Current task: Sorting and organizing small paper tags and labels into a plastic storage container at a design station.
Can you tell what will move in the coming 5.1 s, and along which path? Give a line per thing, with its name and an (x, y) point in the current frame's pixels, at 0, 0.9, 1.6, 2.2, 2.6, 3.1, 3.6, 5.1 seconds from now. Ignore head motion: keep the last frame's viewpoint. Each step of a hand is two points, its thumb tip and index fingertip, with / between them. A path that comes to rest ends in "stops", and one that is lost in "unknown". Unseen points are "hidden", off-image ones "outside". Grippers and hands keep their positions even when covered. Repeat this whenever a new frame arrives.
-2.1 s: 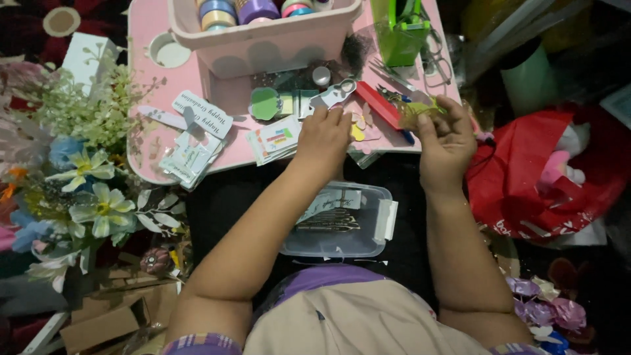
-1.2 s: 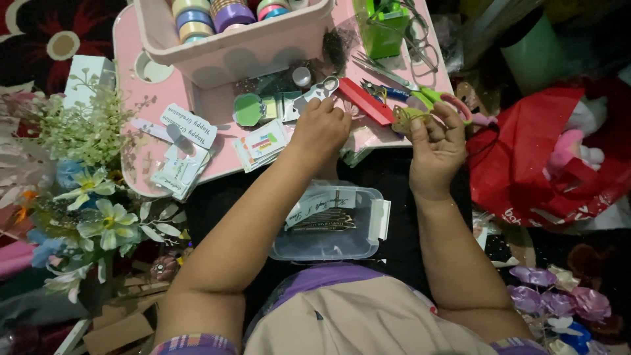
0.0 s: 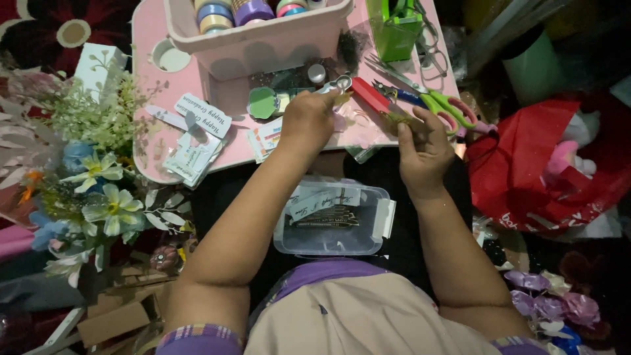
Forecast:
bunch of yellow and pink butterfly cutouts: (399, 121) (371, 159) (346, 176) (352, 170) (361, 170) (343, 172) (292, 236) (286, 246)
clipped plastic packet of cards: (193, 157) (193, 157) (193, 157) (211, 146) (206, 144) (225, 184) (269, 224) (280, 233)
left hand: (330, 108)/(337, 95) (350, 154)/(361, 154) (323, 189)/(328, 187) (231, 162)/(189, 131) (217, 161)/(184, 132) (217, 219)/(209, 164) (262, 255)/(273, 198) (269, 263)/(286, 209)
right hand: (401, 124)/(416, 107) (379, 157)/(387, 132) (362, 177)/(368, 145) (357, 174)/(366, 143) (365, 176)/(375, 144) (349, 175)/(360, 140) (305, 227)/(300, 239) (303, 270)/(292, 264)

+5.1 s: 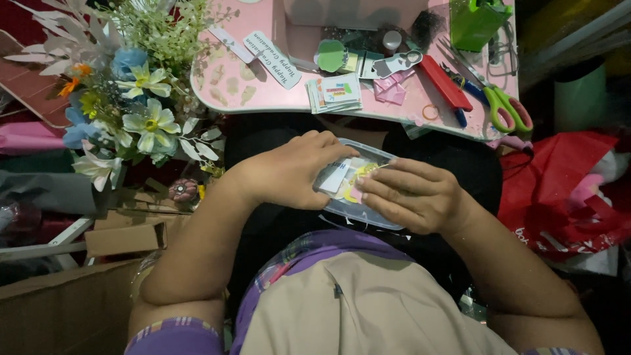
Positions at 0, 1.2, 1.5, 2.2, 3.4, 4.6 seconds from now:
clipped plastic packet of cards: (337, 177) (351, 184) (354, 184) (260, 100) (362, 160) (255, 88)
left hand: (326, 200)/(352, 154) (338, 206)/(363, 158) (337, 207)/(364, 162) (253, 127)/(254, 71) (346, 186)/(369, 129) (263, 68)/(254, 41)
right hand: (373, 206)/(359, 201) (370, 198)/(366, 196) (382, 186)/(379, 188) (440, 116)/(440, 109) (381, 153)/(379, 161) (443, 124)/(442, 117)

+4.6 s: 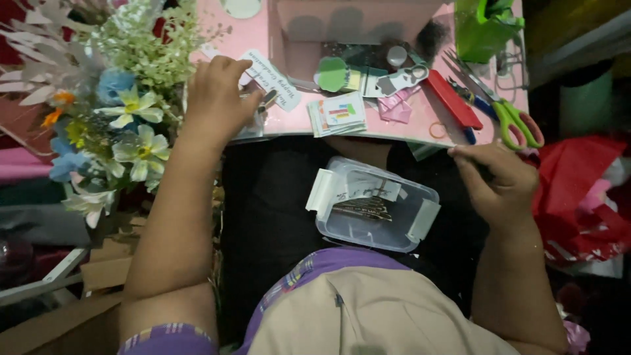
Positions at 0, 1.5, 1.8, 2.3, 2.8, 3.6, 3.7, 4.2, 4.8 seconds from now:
clipped plastic packet of cards: (252, 113) (230, 127) stops
narrow white strip labels: (210, 53) hidden hidden (403, 213) (379, 241) (375, 220) (383, 226) stops
clipped white labels with black script: (369, 187) (359, 187) (357, 194) (390, 202) stops
left hand: (260, 94)/(249, 65) (290, 102)/(297, 99) (274, 95)/(286, 88) (363, 222)/(382, 230) (360, 217)/(377, 221) (300, 107)/(300, 99) (291, 103)/(289, 91) (336, 120)/(330, 113) (336, 123)/(335, 98)
right hand: (457, 155)/(456, 149) (372, 203)/(370, 209) (368, 211)/(375, 210) (419, 225)/(414, 194) (391, 226)/(386, 224) (383, 221)/(387, 215) (391, 212)/(393, 209) (399, 207)/(398, 206) (401, 208)/(399, 205)

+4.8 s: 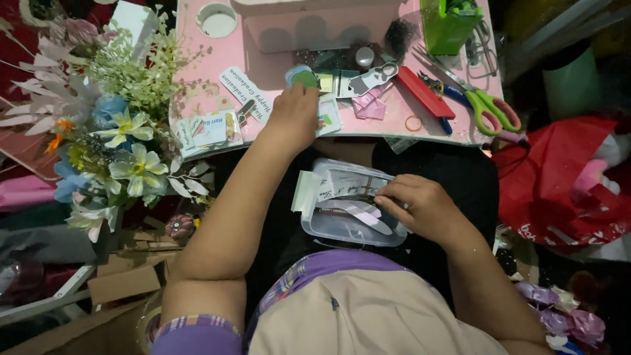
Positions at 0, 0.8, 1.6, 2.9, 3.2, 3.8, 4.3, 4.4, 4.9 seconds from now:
stack of green and pastel round tags: (303, 79) (302, 85) (294, 100) (294, 100) (294, 100) (294, 100) (284, 100) (284, 100) (295, 138)
stack of colorful printed white cards: (326, 116) (331, 116) (339, 112) (335, 203) (314, 204) (252, 206) (211, 196) (211, 196) (218, 206)
left hand: (316, 123)/(312, 100) (317, 122)/(312, 97) (318, 116)/(324, 109) (348, 186)/(340, 173) (337, 183)/(329, 173) (281, 182)/(271, 171) (256, 184)/(257, 165) (258, 183)/(259, 164) (272, 184)/(265, 156)
right hand: (378, 198)/(376, 196) (383, 199)/(381, 197) (386, 197)/(383, 196) (415, 122)/(419, 128) (404, 129)/(405, 131) (328, 112)/(341, 104) (282, 116)/(308, 81) (283, 116)/(306, 88) (299, 143)/(307, 134)

